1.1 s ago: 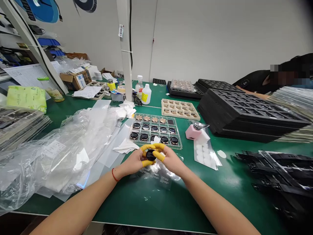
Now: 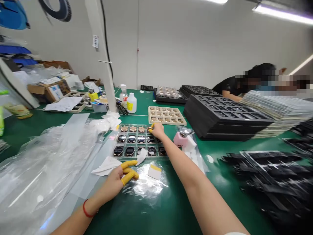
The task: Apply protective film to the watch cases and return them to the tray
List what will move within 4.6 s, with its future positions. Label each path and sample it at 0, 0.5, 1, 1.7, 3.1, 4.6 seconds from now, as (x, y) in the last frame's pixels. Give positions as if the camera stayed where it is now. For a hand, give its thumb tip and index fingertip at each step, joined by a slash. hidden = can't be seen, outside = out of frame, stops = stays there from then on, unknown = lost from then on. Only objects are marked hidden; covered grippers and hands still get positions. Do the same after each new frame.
round watch case: (151, 130) (139, 180) (144, 185) (137, 187) (116, 179) (123, 172)
small white wiping cloth: (142, 156) (142, 156) (142, 156) (142, 156) (123, 180) (136, 158)
clear printed protective film sheet: (141, 187) (144, 203) (148, 201) (133, 213) (121, 209) (133, 197)
left hand: (135, 170)/(137, 163) (138, 179)/(140, 177) (143, 186)/(140, 167) (140, 192)/(139, 167) (131, 184)/(134, 166) (132, 177)/(131, 160)
right hand: (149, 129)/(151, 129) (136, 168)/(133, 166) (142, 175)/(139, 171) (129, 193)/(133, 183) (128, 178)/(124, 180) (139, 164)/(139, 165)

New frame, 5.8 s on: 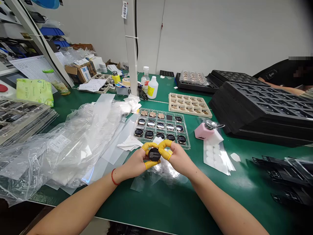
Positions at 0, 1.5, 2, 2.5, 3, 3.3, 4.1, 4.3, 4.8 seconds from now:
white and yellow scraper card: hidden (174, 157) (174, 149) (159, 149) (154, 157) (154, 161) (154, 158) (153, 156) (163, 156)
clear printed protective film sheet: (156, 175) (160, 181) (159, 180) (161, 181) (159, 178) (153, 178) (149, 178) (150, 178) (158, 177)
right hand: (160, 150)/(159, 152) (173, 161)/(175, 157) (176, 153)/(172, 150) (163, 150)/(159, 150) (162, 157)/(158, 160) (162, 161)/(159, 165) (159, 161)/(154, 158) (158, 158)/(154, 157) (163, 151)/(156, 149)

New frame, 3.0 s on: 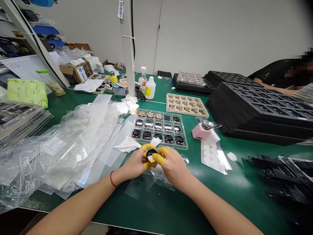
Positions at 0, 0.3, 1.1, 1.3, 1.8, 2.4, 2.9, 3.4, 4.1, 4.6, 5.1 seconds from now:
round watch case: (152, 155) (151, 153) (151, 153) (151, 153) (152, 155) (152, 154) (170, 113) (169, 115) (168, 118) stops
round watch case: (158, 116) (158, 116) (158, 116) (158, 116) (158, 116) (158, 116) (158, 116) (161, 115) (159, 170) (155, 170) (149, 153)
white and yellow scraper card: (152, 159) (152, 163) (152, 160) (151, 157) (160, 157) (169, 157) (173, 157) stops
small white wiping cloth: (156, 142) (156, 142) (156, 142) (156, 142) (156, 142) (156, 142) (156, 142) (156, 142) (156, 142) (156, 144) (149, 158)
clear printed protective film sheet: (156, 180) (151, 180) (146, 180) (148, 180) (155, 179) (158, 175) (160, 169) (159, 167) (158, 199) (160, 203) (148, 181)
left hand: (158, 164)/(157, 150) (154, 163)/(155, 148) (155, 162)/(157, 149) (155, 162)/(156, 148) (156, 163)/(157, 150) (158, 163)/(156, 149) (155, 156)/(154, 145) (155, 152)/(152, 145) (159, 179)/(164, 162) (156, 183)/(160, 165) (154, 163)/(155, 148)
right hand: (160, 158)/(156, 161) (160, 162)/(156, 166) (157, 163)/(151, 159) (156, 160)/(152, 159) (160, 152)/(154, 150) (169, 151)/(166, 149) (171, 112)/(171, 110) (159, 116)/(160, 114) (160, 157)/(156, 156) (160, 145)/(158, 144) (151, 158)/(148, 158)

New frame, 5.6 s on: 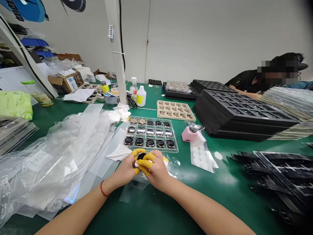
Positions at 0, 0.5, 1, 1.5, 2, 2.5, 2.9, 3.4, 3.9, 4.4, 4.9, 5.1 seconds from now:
round watch case: (141, 158) (143, 161) (146, 160) (144, 157) (141, 158) (141, 157) (132, 146) (135, 150) (137, 153) (145, 161) (143, 164) (143, 164)
small white wiping cloth: (137, 164) (139, 158) (143, 154) (140, 163) (151, 151) (151, 148) (150, 156) (150, 156) (150, 156) hidden hidden hidden
clear printed protective film sheet: (138, 187) (145, 185) (150, 181) (142, 186) (147, 183) (148, 182) (147, 150) (151, 151) (153, 156) (154, 175) (150, 179) (150, 178)
left hand: (146, 167)/(146, 154) (148, 167)/(147, 154) (150, 166)/(146, 153) (146, 166)/(144, 151) (147, 165)/(144, 151) (147, 163)/(143, 149) (138, 151)/(131, 139) (140, 156)/(134, 143) (143, 158)/(137, 144) (149, 169)/(147, 154) (149, 170)/(149, 155) (149, 170)/(149, 155)
right hand: (142, 163)/(139, 162) (143, 161)/(140, 159) (146, 156)/(144, 156) (141, 164)/(140, 163) (151, 153)/(150, 153) (152, 148)/(151, 146) (158, 156)/(155, 146) (164, 147)/(161, 144) (167, 150)/(166, 151) (155, 153)/(157, 156) (149, 158)/(148, 159) (150, 158)/(148, 159)

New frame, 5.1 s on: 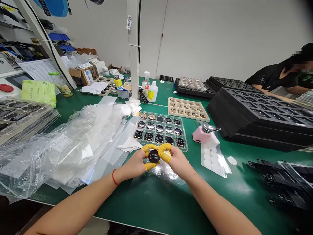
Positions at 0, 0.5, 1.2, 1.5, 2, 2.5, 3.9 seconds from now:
white and yellow scraper card: hidden hidden hidden hidden hidden (170, 149) (153, 157)
right hand: (160, 153)/(158, 154) (161, 155)/(159, 154) (161, 154)/(159, 155) (161, 155)/(159, 154) (164, 153)/(162, 150) (172, 153)/(168, 152) (164, 160)/(156, 158)

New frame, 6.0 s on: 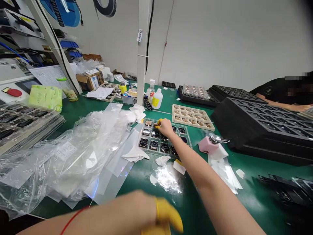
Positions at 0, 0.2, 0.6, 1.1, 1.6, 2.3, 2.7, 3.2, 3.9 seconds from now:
round watch case: (156, 125) (160, 134) (170, 171) (163, 176) (159, 165) (161, 171) (163, 170) (161, 164) (163, 167)
small white wiping cloth: (162, 160) (162, 160) (162, 160) (162, 160) (165, 161) (156, 174) (158, 175) (169, 156) (169, 156)
clear printed protective film sheet: hidden (171, 198) (173, 193) (161, 201) (170, 191) (162, 195) (162, 197) (171, 186) (173, 184)
right hand: (157, 126)/(157, 124) (161, 136)/(160, 133) (170, 169)/(168, 163) (158, 178)/(161, 175) (175, 167)/(176, 173) (162, 174)/(160, 176) (163, 175)/(159, 176) (179, 157)/(175, 153) (179, 161)/(179, 163)

